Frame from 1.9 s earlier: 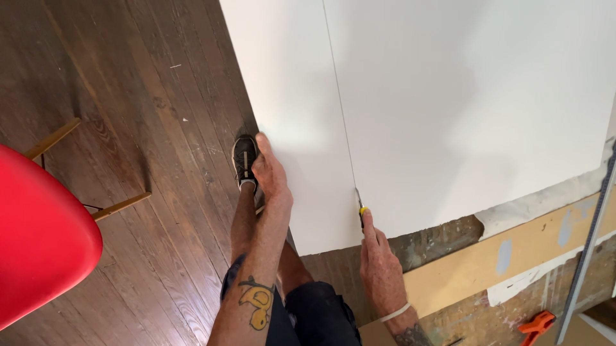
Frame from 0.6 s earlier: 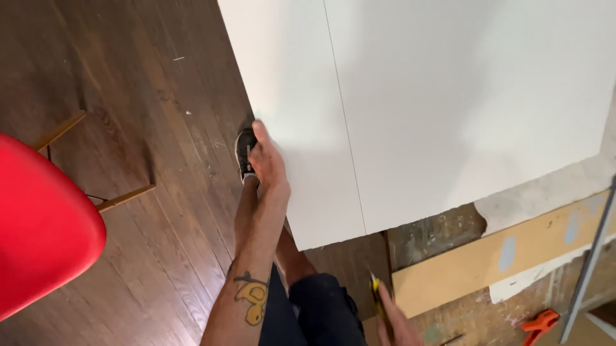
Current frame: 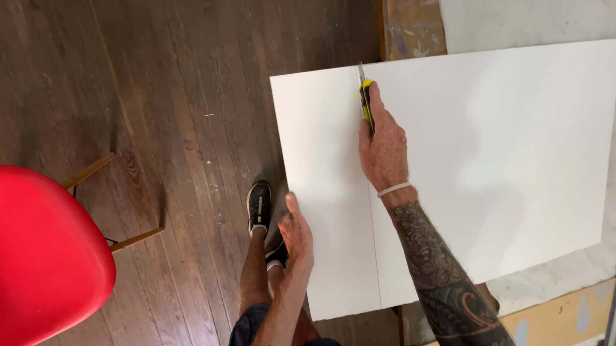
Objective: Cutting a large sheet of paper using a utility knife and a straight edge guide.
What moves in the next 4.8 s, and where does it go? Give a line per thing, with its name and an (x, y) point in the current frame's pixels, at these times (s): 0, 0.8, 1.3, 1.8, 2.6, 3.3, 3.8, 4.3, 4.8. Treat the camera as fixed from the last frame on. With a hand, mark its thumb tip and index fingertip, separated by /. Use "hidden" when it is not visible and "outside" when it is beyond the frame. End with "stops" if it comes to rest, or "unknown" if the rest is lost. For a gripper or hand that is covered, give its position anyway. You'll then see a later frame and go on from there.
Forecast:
yellow and black utility knife: (366, 98) (364, 97) (364, 98) (364, 97) (363, 91) (364, 122) (367, 158) (371, 198) (374, 241)
right hand: (368, 124)/(374, 85) (367, 124)/(374, 87) (367, 124)/(374, 87) (368, 123)/(373, 86) (368, 121)/(370, 83) (369, 154)/(371, 117) (372, 189)/(374, 154) (375, 231)/(376, 195) (376, 273)/(381, 240)

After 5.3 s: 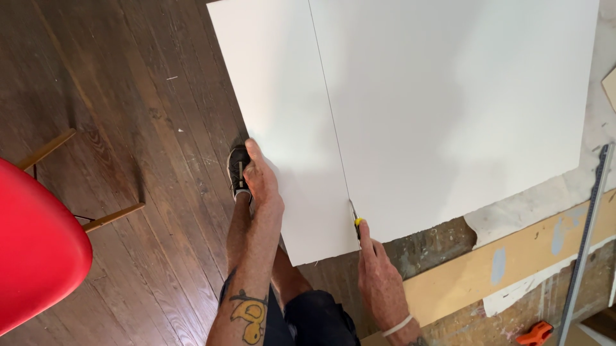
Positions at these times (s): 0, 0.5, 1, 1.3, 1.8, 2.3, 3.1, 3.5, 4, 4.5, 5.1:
yellow and black utility knife: (358, 225) (368, 264) (394, 277) (439, 82) (441, 47) (438, 49) (437, 49) (438, 48) outside outside outside
large white paper sheet: (416, 99) (417, 100) (419, 99) (425, 106) (436, 82) (439, 74) (444, 76) (447, 81) (432, 83) stops
left hand: (248, 142)/(267, 156) (249, 144)/(262, 160) (251, 145)/(267, 164) (252, 152)/(274, 178) (267, 129)/(292, 162) (270, 121)/(291, 152) (268, 123)/(293, 153) (275, 114)/(291, 147) (270, 124)/(290, 146) (270, 123)/(292, 143) (271, 130)/(294, 153)
right hand: (364, 257)/(365, 223) (374, 299)/(373, 262) (398, 290)/(403, 261) (432, 99)/(448, 78) (433, 62)/(449, 40) (428, 57)/(447, 40) (428, 57)/(446, 40) (431, 57)/(447, 39) (340, 27)/outside (334, 26)/outside (337, 33)/outside

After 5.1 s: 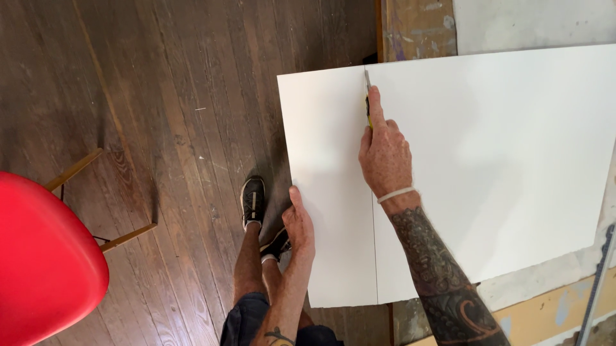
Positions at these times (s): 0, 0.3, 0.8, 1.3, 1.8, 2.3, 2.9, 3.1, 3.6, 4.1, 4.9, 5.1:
yellow and black utility knife: (369, 103) (368, 115) (369, 147) (370, 180) (371, 220) (371, 252) (372, 286) (373, 297) (377, 323) (387, 345) (371, 102) (370, 97)
left hand: (296, 193)/(314, 214) (295, 193)/(313, 217) (293, 190)/(309, 219) (292, 190)/(306, 220) (290, 190)/(306, 217) (286, 191)/(298, 217) (288, 193)/(304, 202) (288, 193)/(304, 206) (290, 193)/(302, 200) (290, 191)/(300, 201) (295, 192)/(313, 210) (295, 191)/(314, 215)
right hand: (371, 131)/(374, 89) (372, 144)/(374, 103) (370, 176)/(374, 137) (372, 210)/(374, 173) (372, 249)/(375, 213) (370, 283)/(376, 250) (376, 319)/(378, 284) (376, 331)/(378, 295) outside/(381, 321) outside/(392, 342) (370, 126)/(380, 88) (369, 123)/(378, 84)

